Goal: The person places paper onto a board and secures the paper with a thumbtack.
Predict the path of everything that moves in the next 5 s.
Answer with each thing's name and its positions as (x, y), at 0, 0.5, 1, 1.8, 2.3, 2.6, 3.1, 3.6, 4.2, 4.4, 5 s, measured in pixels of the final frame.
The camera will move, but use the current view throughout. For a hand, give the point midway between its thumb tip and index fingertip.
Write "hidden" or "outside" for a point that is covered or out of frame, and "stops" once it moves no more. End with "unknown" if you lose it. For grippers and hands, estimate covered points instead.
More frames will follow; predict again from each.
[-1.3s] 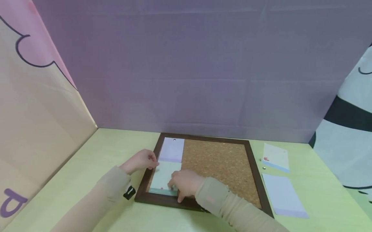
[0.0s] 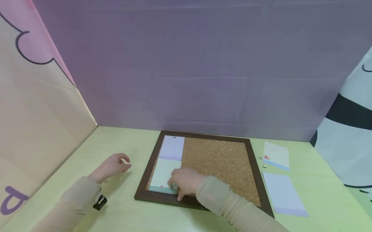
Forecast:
left hand: (131, 165) (121, 170) (116, 177) (112, 178) (110, 179) (108, 180) (108, 179) (108, 180) (108, 181) stops

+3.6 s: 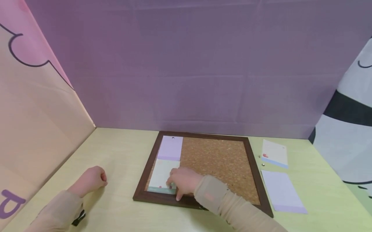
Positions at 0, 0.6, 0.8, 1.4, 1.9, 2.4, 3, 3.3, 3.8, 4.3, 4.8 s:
silver thumbtack: hidden hidden hidden hidden hidden (105, 176) (107, 174) (108, 174) (110, 174) (113, 172) (121, 168)
left hand: (107, 181) (107, 182) (108, 183) (108, 184) (111, 180) (110, 178) (111, 178) (111, 177) (113, 176) (116, 174) (124, 169)

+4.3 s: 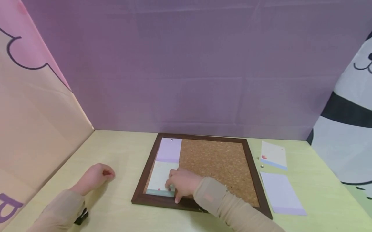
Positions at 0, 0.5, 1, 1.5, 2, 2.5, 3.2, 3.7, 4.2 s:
silver thumbtack: (112, 175) (120, 170) (134, 164) (144, 162) (154, 161) (163, 163) (168, 164) stops
left hand: (114, 177) (122, 172) (137, 165) (147, 163) (156, 162) (164, 164) (169, 165) stops

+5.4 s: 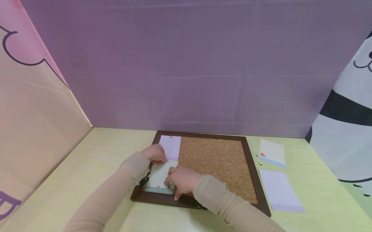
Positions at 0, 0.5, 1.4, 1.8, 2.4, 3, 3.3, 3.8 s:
left hand: (166, 162) (166, 162) (164, 161) (165, 163) (167, 168) (168, 168) (168, 169) (171, 167)
right hand: (171, 193) (171, 194) (171, 194) (171, 194) (172, 194) (177, 195) (185, 193) (200, 190)

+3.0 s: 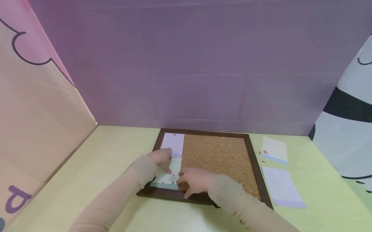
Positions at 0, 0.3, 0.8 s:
right hand: (181, 191) (189, 189) (204, 186)

